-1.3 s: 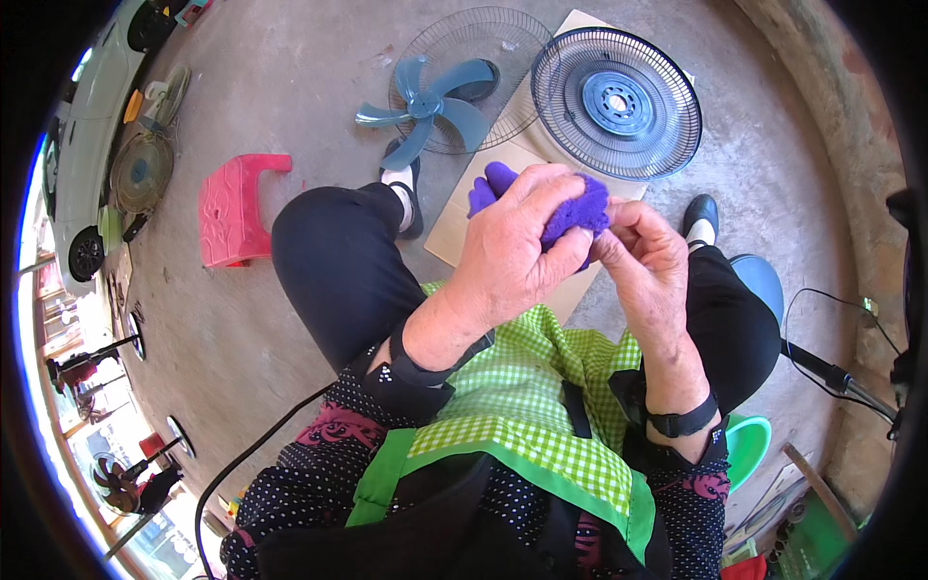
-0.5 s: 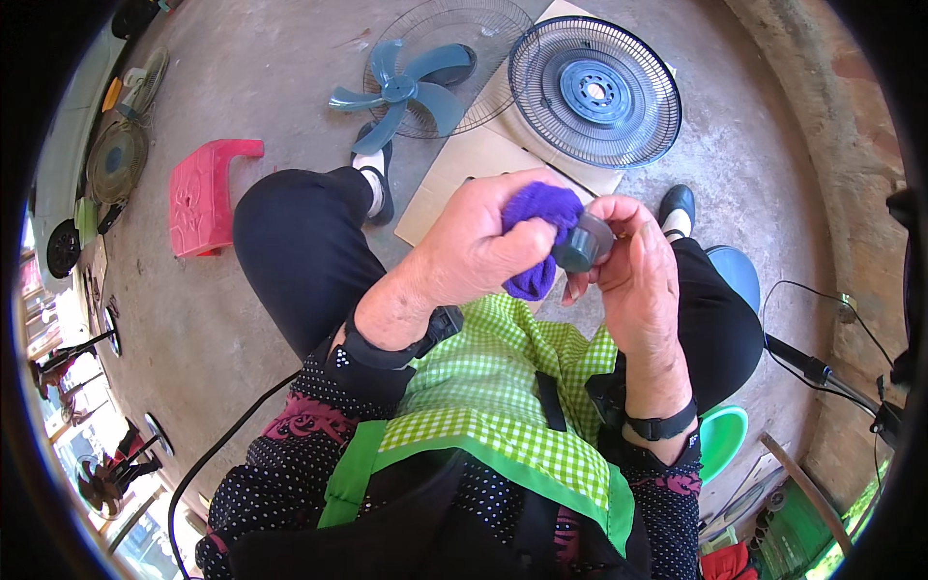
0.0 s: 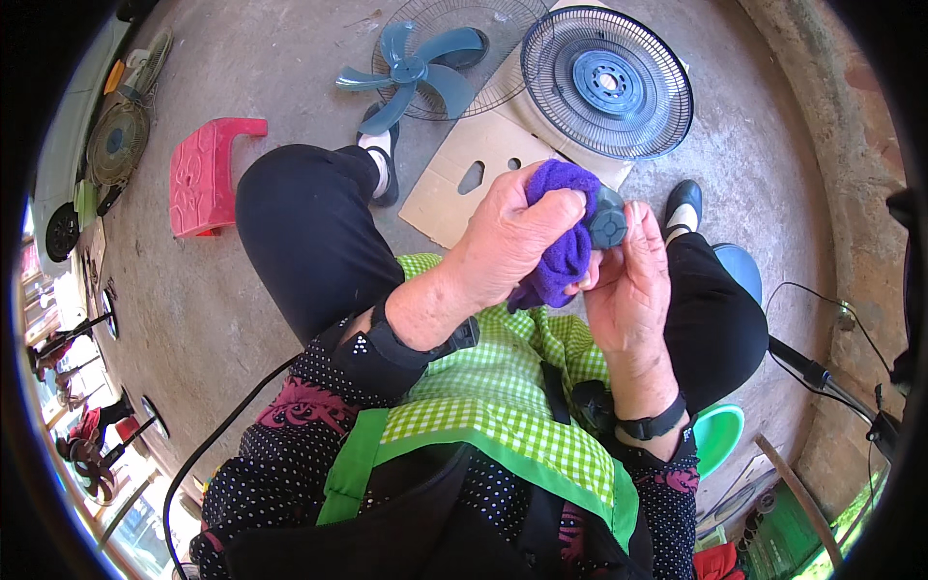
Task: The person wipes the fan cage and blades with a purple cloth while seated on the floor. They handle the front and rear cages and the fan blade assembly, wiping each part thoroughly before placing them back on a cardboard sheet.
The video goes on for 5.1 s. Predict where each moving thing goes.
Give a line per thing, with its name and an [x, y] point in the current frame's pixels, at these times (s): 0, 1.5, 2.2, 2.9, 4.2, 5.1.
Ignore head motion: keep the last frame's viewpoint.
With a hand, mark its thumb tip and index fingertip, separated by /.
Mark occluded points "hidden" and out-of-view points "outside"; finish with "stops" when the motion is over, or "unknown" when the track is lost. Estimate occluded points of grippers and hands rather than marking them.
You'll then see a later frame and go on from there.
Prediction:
purple cloth: [560, 236] [552, 204] [580, 194] [506, 194] [416, 135] [514, 188]
dark round fan blade cap: [605, 222] [575, 213] [578, 209] [581, 205] [536, 219] [536, 219]
left hand: [583, 196]/[597, 206] [582, 173]/[567, 173] [599, 203]/[598, 167] [527, 128]/[532, 138] [355, 91]/[385, 105] [478, 116]/[503, 141]
right hand: [641, 212]/[619, 218] [590, 223]/[571, 218] [613, 214]/[595, 208] [618, 207]/[595, 208] [543, 238]/[550, 238] [607, 156]/[596, 164]

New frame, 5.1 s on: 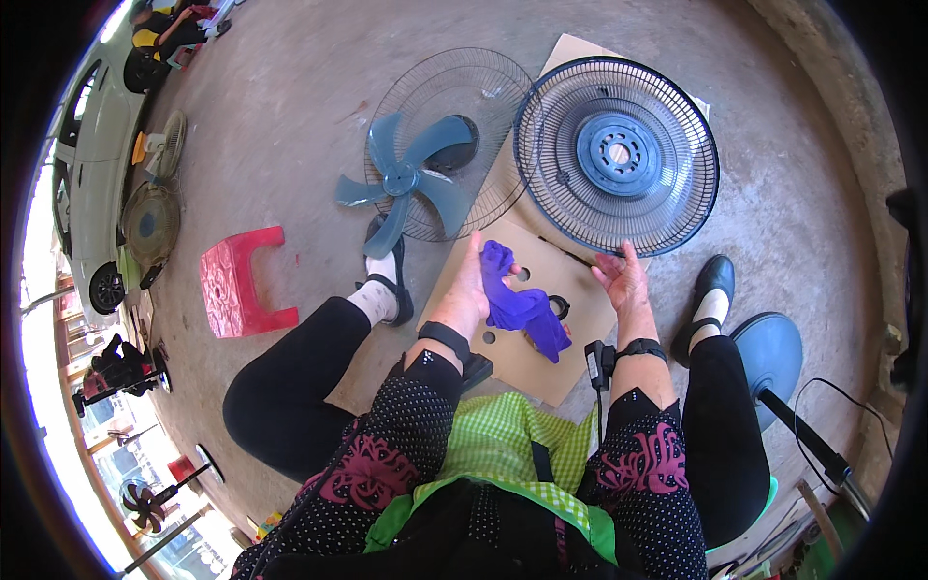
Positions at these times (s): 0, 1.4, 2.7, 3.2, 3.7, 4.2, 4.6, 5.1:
purple cloth: [519, 303] [512, 293] [523, 300] [150, 342] [507, 221] [482, 210] [562, 270] [460, 378]
black plastic rear fan cage: [618, 154] [769, 58] [787, 135] [633, 304] [533, 436] [499, 437] [445, 433] [415, 438]
left hand: [475, 227]/[505, 251] [452, 229]/[457, 228] [530, 255]/[526, 262] [56, 393]/[74, 259] [411, 58]/outside [459, 185]/[442, 132] [574, 394]/[614, 367] [463, 472]/[480, 464]
right hand: [625, 239]/[615, 245] [834, 247]/[822, 239] [776, 342]/[767, 309] [659, 379]/[663, 335] [596, 448]/[599, 407] [569, 458]/[573, 401] [572, 460]/[574, 406] [568, 466]/[566, 413]

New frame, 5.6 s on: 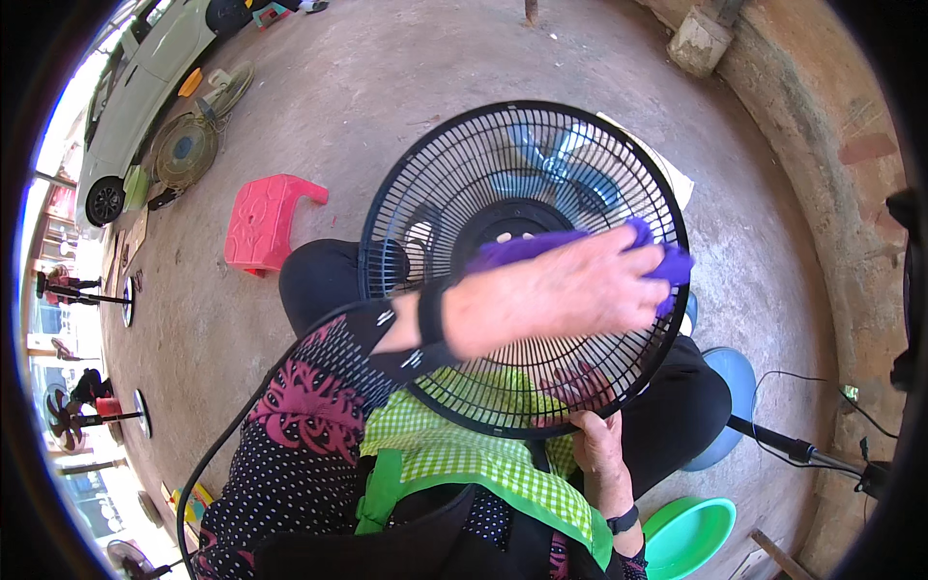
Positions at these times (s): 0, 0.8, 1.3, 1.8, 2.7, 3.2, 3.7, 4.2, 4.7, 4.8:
purple cloth: [566, 246] [448, 236] [519, 270] [519, 270] [605, 252] [631, 359] [542, 303] [589, 215] [507, 359] [521, 396]
black plastic rear fan cage: [519, 261] [481, 277] [571, 281] [606, 302] [617, 315] [623, 311] [635, 306] [614, 305] stops
left hand: [620, 311]/[627, 309] [373, 203]/[409, 191] [394, 156]/[396, 135] [458, 191]/[473, 164] [475, 223]/[489, 186] [477, 217]/[493, 187] [492, 222]/[512, 191] [484, 201]/[524, 185] [460, 197]/[505, 189] [456, 198]/[501, 182]
right hand: [573, 416]/[576, 369] [564, 425]/[557, 368] [620, 455]/[627, 399] [671, 462]/[671, 455] [656, 290]/[652, 248] [629, 438]/[632, 391] [572, 318]/[559, 283] [586, 169]/[618, 136] [500, 433]/[494, 362] [527, 460]/[506, 402]

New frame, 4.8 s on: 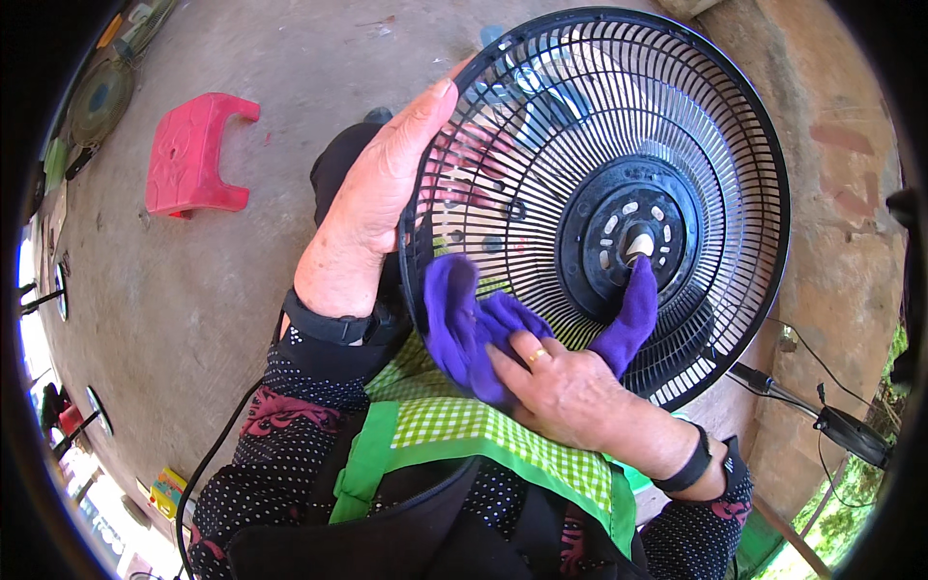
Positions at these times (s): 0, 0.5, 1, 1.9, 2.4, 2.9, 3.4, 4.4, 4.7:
purple cloth: [500, 331] [573, 254] [673, 141] [410, 139] [664, 107] [718, 182] [727, 198] [529, 279] [535, 203]
black plastic rear fan cage: [631, 239] [646, 240] [641, 236] [642, 237] [652, 254] [649, 261] [646, 268] [641, 252] [635, 239]
left hand: [446, 89]/[495, 76] [486, 134]/[489, 68] [440, 190]/[460, 71] [460, 202]/[482, 153] [459, 206]/[502, 96] [454, 207]/[492, 101] [459, 211]/[502, 106] [432, 210]/[476, 101] [436, 208]/[486, 96]
right hand: [516, 404]/[489, 341] [541, 317]/[521, 292] [734, 139]/[721, 107] [446, 123]/[426, 101] [739, 83]/[724, 52] [784, 200]/[789, 166] [766, 237]/[773, 187] [499, 373]/[468, 335] [570, 258]/[545, 225]

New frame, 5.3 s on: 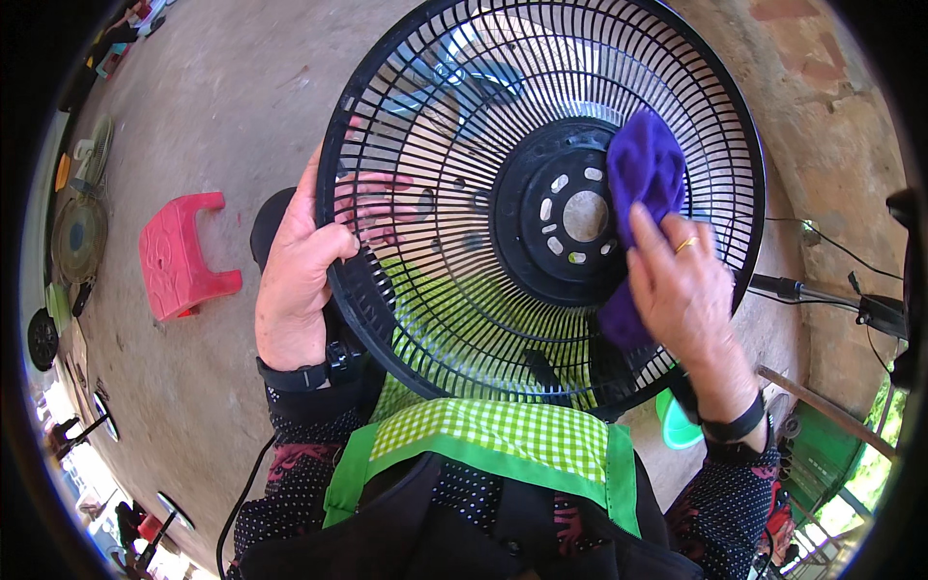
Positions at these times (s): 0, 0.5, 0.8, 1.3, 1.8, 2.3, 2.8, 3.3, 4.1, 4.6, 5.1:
purple cloth: [642, 203] [483, 248] [513, 123] [663, 200] [590, 287] [581, 295] [556, 272] [641, 143] [463, 87] [416, 149] [427, 205]
black plastic rear fan cage: [576, 213] [577, 214] [568, 214] [573, 215] [564, 210] [546, 201] [522, 180] [481, 181] [479, 200] [520, 197] [543, 190]
left hand: [351, 247]/[356, 132] [345, 244]/[353, 133] [340, 255]/[347, 137] [338, 258]/[343, 135] [345, 225]/[347, 138] [342, 189]/[340, 125] [533, 359]/[605, 308] [658, 288]/[693, 267] [392, 23]/[402, 12] [351, 181]/[339, 180] [387, 268]/[360, 270]
right hand: [639, 257]/[639, 212] [467, 314]/[471, 287] [531, 72]/[499, 42] [711, 203]/[714, 161] [605, 359]/[619, 292] [694, 282]/[686, 259] [669, 307]/[688, 236] [625, 300]/[652, 224] [626, 321]/[647, 244] [646, 328]/[687, 262] [648, 334]/[687, 274]

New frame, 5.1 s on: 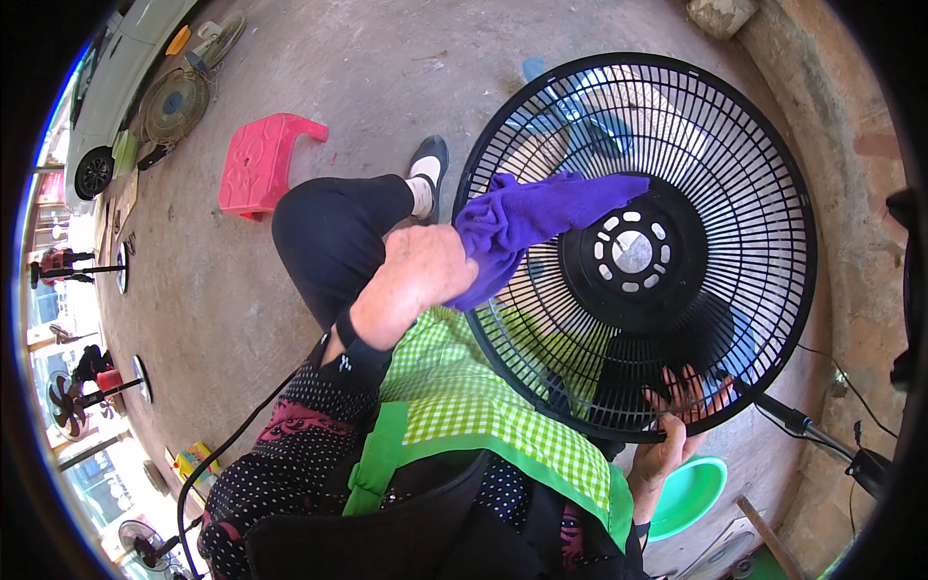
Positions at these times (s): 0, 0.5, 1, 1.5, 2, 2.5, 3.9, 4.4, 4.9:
purple cloth: [522, 220] [596, 130] [512, 240] [608, 352] [645, 208] [577, 324] [577, 253] [566, 259] [628, 298]
black plastic rear fan cage: [632, 251] [638, 245] [621, 253] [609, 232] [552, 216] [550, 222] [550, 217] [551, 220] [546, 214]
left hand: [468, 261]/[440, 252] [581, 83]/[639, 58] [492, 240]/[502, 222] [568, 374]/[616, 351] [658, 201]/[676, 172] [537, 363]/[548, 366] [534, 369]/[552, 375] [550, 320]/[568, 255] [643, 286]/[661, 288]
right hand: [671, 418]/[724, 378] [668, 420]/[716, 370] [665, 421]/[709, 367] [661, 401]/[710, 348] [625, 366]/[665, 303] [614, 371]/[659, 299] [619, 381]/[662, 302] [619, 374]/[664, 299] [615, 376]/[648, 304]

